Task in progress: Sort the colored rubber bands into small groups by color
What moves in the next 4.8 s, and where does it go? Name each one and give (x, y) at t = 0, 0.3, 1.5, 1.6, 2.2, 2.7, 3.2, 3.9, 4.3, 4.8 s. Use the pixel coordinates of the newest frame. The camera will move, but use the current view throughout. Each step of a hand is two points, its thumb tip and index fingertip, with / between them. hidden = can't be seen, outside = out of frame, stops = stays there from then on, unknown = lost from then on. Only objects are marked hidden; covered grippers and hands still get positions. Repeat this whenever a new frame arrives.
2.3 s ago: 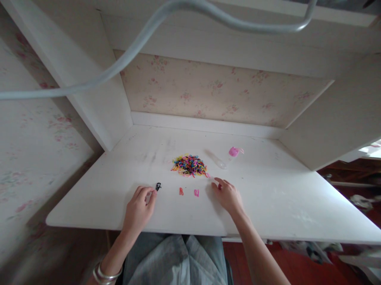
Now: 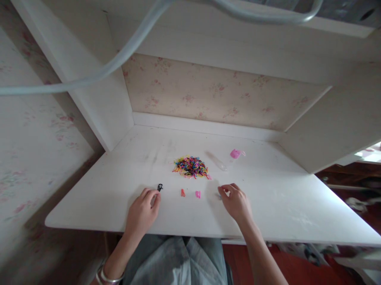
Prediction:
pink rubber band: (209, 177) (209, 178) (200, 195) (200, 195) hidden hidden hidden hidden hidden hidden
left hand: (159, 196)/(159, 196) (158, 196)/(158, 196) (160, 195)/(162, 195) (167, 193)/(168, 194) (183, 174)/(184, 175) (182, 170)/(180, 172) (178, 172)/(182, 173) (146, 183)/(147, 182) (157, 190)/(154, 189) (162, 191)/(160, 194)
right hand: (220, 187)/(219, 191) (213, 179)/(211, 180) (207, 200)/(203, 204) (206, 202)/(203, 206) (213, 199)/(209, 203) (214, 199)/(210, 203) (212, 199)/(209, 203) stops

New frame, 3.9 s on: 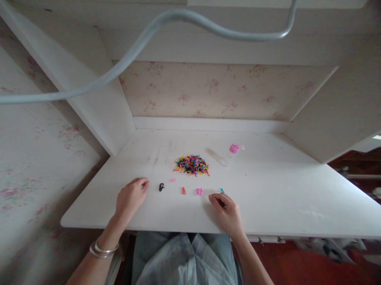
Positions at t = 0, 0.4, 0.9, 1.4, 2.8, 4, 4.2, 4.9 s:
black rubber band bunch: (161, 187) (161, 187) (163, 185) (168, 188) stops
left hand: (147, 183)/(149, 182) (158, 189)/(156, 188) (163, 190)/(161, 193) (168, 193)/(166, 195) (149, 191)/(148, 193) stops

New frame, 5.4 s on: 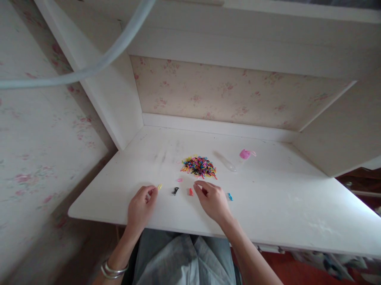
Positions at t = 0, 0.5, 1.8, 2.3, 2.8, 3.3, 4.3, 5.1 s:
pink rubber band: (180, 180) (181, 179) (208, 194) hidden hidden hidden hidden hidden
left hand: (156, 189)/(156, 189) (155, 190)/(155, 190) (166, 184)/(166, 187) (198, 178)/(197, 178) (199, 176)/(198, 179) (197, 175)/(198, 178) (207, 189)/(206, 192) (154, 194)/(149, 208)
right hand: (197, 186)/(194, 186) (183, 178)/(182, 181) (217, 207)/(216, 213) (214, 208)/(216, 218) (214, 208)/(215, 217) (215, 207)/(215, 217) (216, 207)/(215, 215) (219, 181)/(218, 180)

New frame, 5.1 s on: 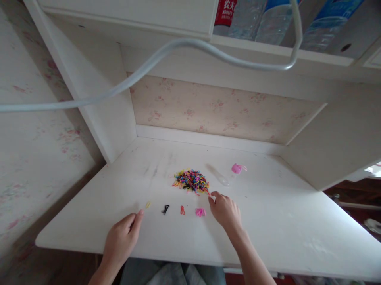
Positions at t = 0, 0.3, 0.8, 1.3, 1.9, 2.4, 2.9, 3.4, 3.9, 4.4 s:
orange rubber band: (208, 192) (208, 192) (211, 191) (209, 193) (181, 211) (179, 213) (181, 213) (183, 210) hidden hidden
left hand: (142, 214)/(134, 232) (142, 216)/(134, 233) (143, 216)/(136, 231) (144, 216)/(136, 231) (144, 218)/(136, 232) (166, 221)/(161, 231) (179, 216)/(178, 216) (179, 214)/(179, 217) (188, 202)/(186, 207) (199, 192)/(196, 195)
right hand: (211, 198)/(210, 196) (211, 195)/(210, 196) (215, 192)/(214, 195) (212, 195)/(209, 196) (186, 215)/(183, 214) (211, 228)/(206, 224) (215, 235)/(210, 231) stops

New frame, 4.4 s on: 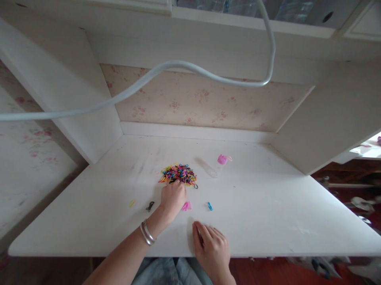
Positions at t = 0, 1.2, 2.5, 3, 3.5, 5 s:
left hand: (184, 187)/(182, 190) (161, 209)/(161, 213) (159, 217)/(162, 219) (159, 207)/(161, 211) (160, 208)/(163, 210) (168, 207)/(166, 212)

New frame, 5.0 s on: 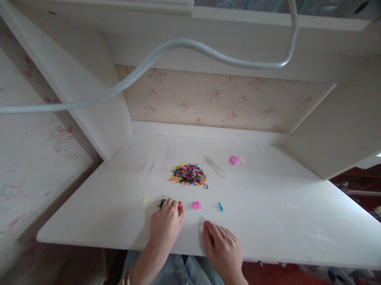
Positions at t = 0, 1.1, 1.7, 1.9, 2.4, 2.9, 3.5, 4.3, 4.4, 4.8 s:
yellow rubber band: hidden hidden hidden hidden hidden hidden (189, 229) (178, 230) (170, 223) (143, 203)
left hand: (180, 206)/(178, 210) (145, 205)/(144, 206) (145, 207)/(145, 208) (144, 208)/(144, 209) (144, 209)/(145, 210) (144, 209)/(144, 210) (180, 229)/(183, 228) (178, 232)/(178, 235) (168, 226)/(169, 226) (141, 208)/(140, 206)
right hand: (207, 228)/(204, 226) (206, 228)/(204, 226) (205, 207)/(202, 207) (198, 184)/(197, 184) (195, 175)/(195, 176) (210, 192)/(212, 195) (191, 228)/(189, 224) (192, 233)/(189, 233) (195, 231)/(191, 232) (195, 229)/(192, 230)

